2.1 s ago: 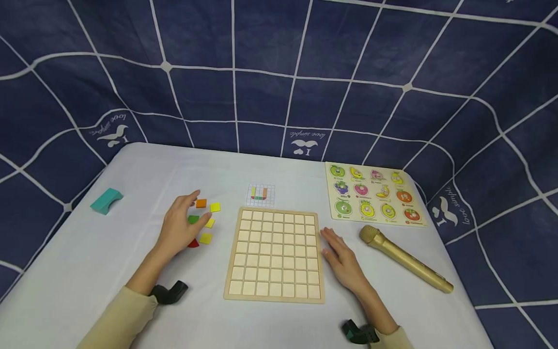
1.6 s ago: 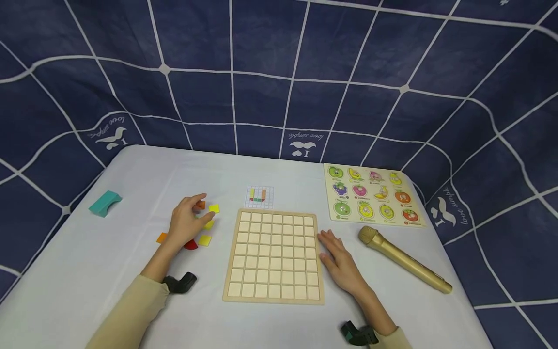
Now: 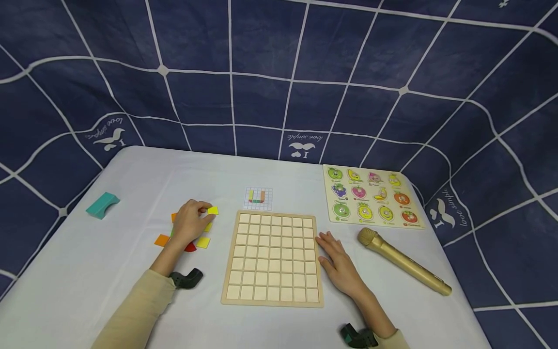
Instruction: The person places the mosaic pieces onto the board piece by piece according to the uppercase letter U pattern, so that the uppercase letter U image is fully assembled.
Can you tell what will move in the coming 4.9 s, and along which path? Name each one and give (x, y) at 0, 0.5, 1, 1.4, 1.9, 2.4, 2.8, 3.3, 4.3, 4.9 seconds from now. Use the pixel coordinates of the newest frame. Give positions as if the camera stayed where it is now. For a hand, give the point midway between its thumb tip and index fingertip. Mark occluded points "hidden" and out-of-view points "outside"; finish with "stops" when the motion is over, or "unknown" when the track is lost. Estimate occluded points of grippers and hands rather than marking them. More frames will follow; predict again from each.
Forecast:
yellow square tile: (213, 210) (213, 208) (218, 205) (233, 212) (252, 222) (253, 227) stops
left hand: (206, 214) (205, 211) (212, 208) (228, 215) (248, 225) (250, 230) (250, 231) (250, 231) (198, 218) (197, 225)

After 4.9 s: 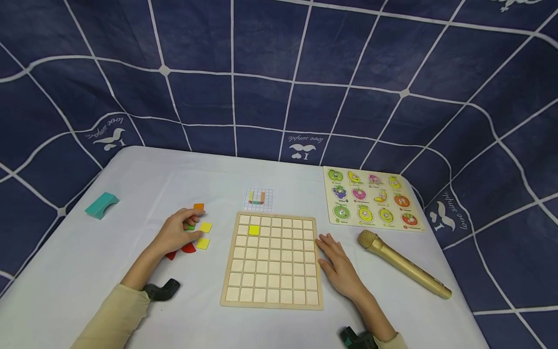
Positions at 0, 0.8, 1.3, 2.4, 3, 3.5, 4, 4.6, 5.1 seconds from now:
yellow square tile: (206, 227) (206, 227) (206, 225) (226, 223) (251, 235) (253, 239) stops
left hand: (197, 226) (198, 230) (199, 229) (220, 227) (246, 239) (247, 244) (248, 245) (227, 232) (195, 237)

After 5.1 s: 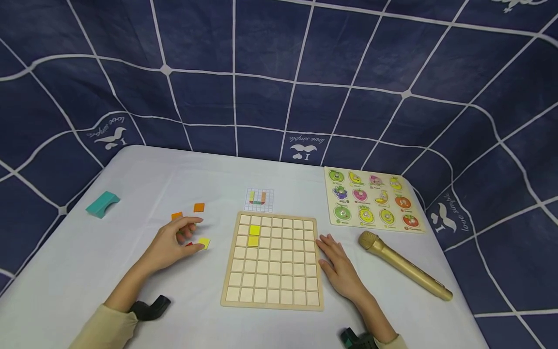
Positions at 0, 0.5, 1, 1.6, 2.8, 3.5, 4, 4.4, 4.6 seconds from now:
yellow square tile: (204, 242) (204, 242) (204, 242) (203, 243) (215, 237) (247, 246) (252, 251) stops
left hand: (195, 236) (197, 243) (196, 246) (197, 247) (208, 241) (242, 251) (247, 257) stops

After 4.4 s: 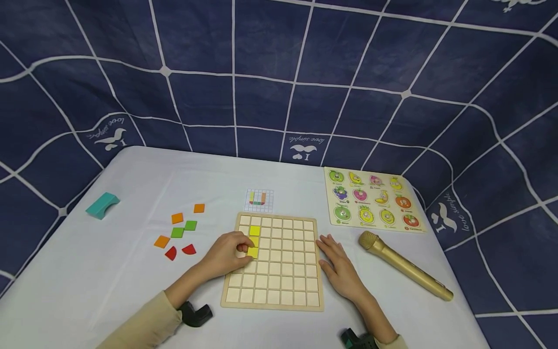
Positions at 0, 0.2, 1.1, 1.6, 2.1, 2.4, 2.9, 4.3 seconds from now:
left hand: (248, 258) (248, 258) (237, 254) (186, 245) (181, 250) (182, 252) (182, 253) (193, 249)

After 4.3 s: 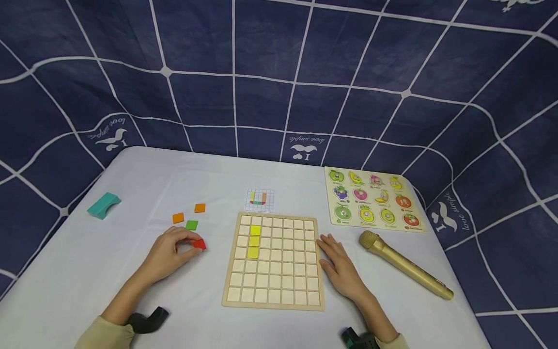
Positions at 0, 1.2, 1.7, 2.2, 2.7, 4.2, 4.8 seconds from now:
red quarter-circle tile: (199, 243) (252, 264) stops
left hand: (194, 249) (250, 269) (249, 269) (248, 269) (209, 239) (170, 235) (169, 235)

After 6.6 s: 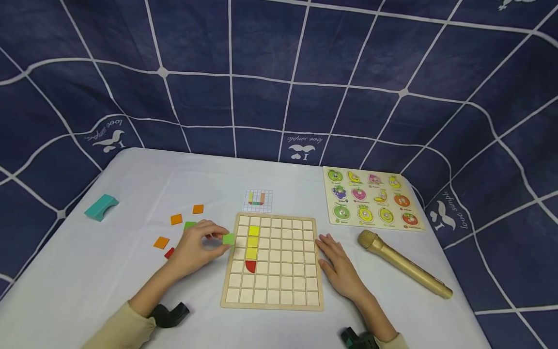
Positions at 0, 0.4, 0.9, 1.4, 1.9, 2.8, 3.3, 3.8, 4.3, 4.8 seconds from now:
green square tile: (228, 238) (255, 257) (263, 265) stops
left hand: (223, 245) (250, 264) (259, 272) (259, 272) (232, 243) (180, 226) stops

